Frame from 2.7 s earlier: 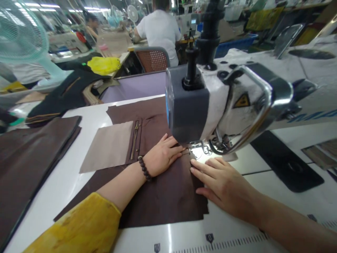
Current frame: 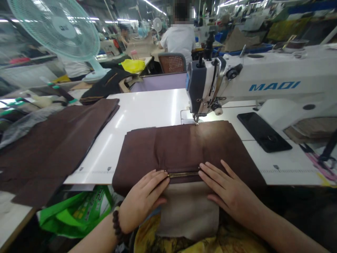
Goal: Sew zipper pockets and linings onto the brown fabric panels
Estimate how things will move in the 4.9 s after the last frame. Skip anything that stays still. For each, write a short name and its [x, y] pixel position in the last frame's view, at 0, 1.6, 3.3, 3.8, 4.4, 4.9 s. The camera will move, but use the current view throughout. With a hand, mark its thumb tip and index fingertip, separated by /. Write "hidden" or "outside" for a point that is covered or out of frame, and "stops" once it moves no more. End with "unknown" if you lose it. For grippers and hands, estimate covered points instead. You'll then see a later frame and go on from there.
brown fabric panel with zipper and beige lining: [184, 169] [183, 168] hidden hidden [171, 142] [178, 147]
narrow beige fabric strip: hidden hidden [327, 122] outside [209, 175] [181, 178]
left hand: [166, 198]/[170, 181] [144, 190]/[168, 177] unknown
right hand: [211, 189]/[199, 174] [212, 204]/[197, 192] outside outside [208, 181]/[201, 180] [168, 203]/[160, 188]

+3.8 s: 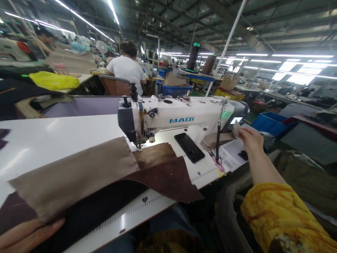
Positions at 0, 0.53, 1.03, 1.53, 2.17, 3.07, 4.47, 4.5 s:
brown fabric panel with zipper and beige lining: hidden [99, 188] [109, 191] [110, 196] [113, 198] [116, 210] [119, 222] [119, 223]
narrow beige fabric strip: [236, 130] [143, 213] [110, 236] [105, 239] [107, 237] [97, 251] hidden hidden
right hand: [240, 124]/[239, 126] [144, 219]/[138, 222] outside outside outside outside unknown

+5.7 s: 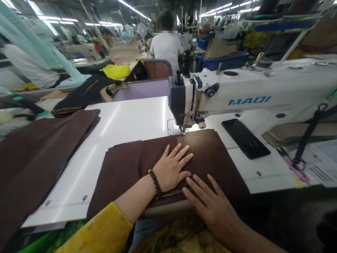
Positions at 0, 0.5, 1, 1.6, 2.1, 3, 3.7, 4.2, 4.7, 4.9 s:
left hand: [192, 174]/[194, 155] [190, 172]/[194, 156] [187, 171]/[195, 160] [188, 168]/[189, 154] [190, 169]/[189, 150] [189, 170]/[189, 151] [190, 172]/[189, 151] [189, 170]/[188, 150] [188, 167]/[188, 152] [188, 165]/[188, 151]
right hand: [200, 202]/[186, 190] [207, 196]/[200, 185] [201, 185]/[193, 173] [200, 185]/[191, 174] [201, 185]/[192, 174] [203, 192]/[194, 184] [203, 194]/[194, 185] [201, 190]/[192, 181] [199, 189]/[192, 182] [199, 188]/[192, 179]

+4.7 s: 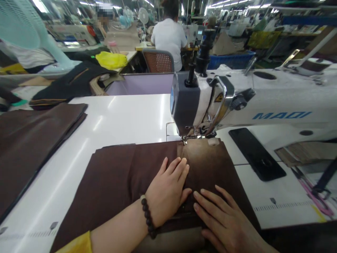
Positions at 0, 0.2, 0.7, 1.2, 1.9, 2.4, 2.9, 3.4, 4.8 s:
brown fabric panel with zipper and beige lining: [161, 211] [161, 210] [161, 195] [162, 196] [161, 197] [162, 197] [161, 201] [161, 199] [163, 177]
left hand: [190, 187]/[191, 167] [190, 185]/[190, 166] [186, 175]/[187, 157] [188, 193]/[191, 177] [186, 193]/[190, 177] [187, 193]/[190, 176] [191, 203]/[190, 177] [191, 203]/[190, 177] [188, 180]/[188, 161]
right hand: [205, 224]/[194, 209] [204, 223]/[195, 207] [202, 204]/[190, 193] [202, 204]/[190, 191] [207, 216]/[195, 201] [196, 236]/[192, 210] outside [203, 221]/[193, 204] [201, 194]/[189, 179]

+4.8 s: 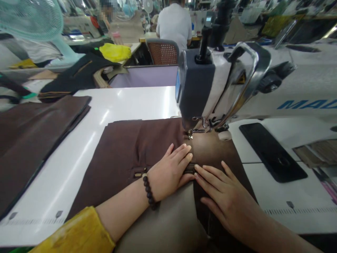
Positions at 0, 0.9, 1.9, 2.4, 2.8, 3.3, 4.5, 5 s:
brown fabric panel with zipper and beige lining: [166, 172] [166, 153] [166, 149] [166, 145] [166, 143] [166, 138] [166, 141] [189, 179]
left hand: [193, 177]/[193, 157] [191, 152]/[189, 147] [185, 148]/[188, 145] [185, 144]/[188, 141] [185, 142]/[186, 141] [185, 137]/[187, 136] [182, 137]/[185, 135] [191, 158]/[186, 141]
right hand: [207, 192]/[194, 176] [200, 162]/[189, 152] [198, 157]/[189, 147] [198, 154]/[190, 144] [198, 153]/[191, 146] [198, 151]/[192, 143] [201, 147]/[196, 140] [208, 152]/[201, 140]

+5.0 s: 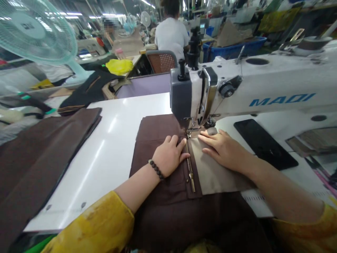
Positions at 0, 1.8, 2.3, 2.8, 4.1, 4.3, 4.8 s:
brown fabric panel with zipper and beige lining: [189, 172] [186, 164] [183, 166] [182, 170] [185, 176] stops
left hand: [190, 155]/[185, 140] [194, 240]/[200, 229] outside/[201, 241] outside [138, 176]/[146, 165] [126, 193]/[130, 173] [137, 190]/[141, 171]

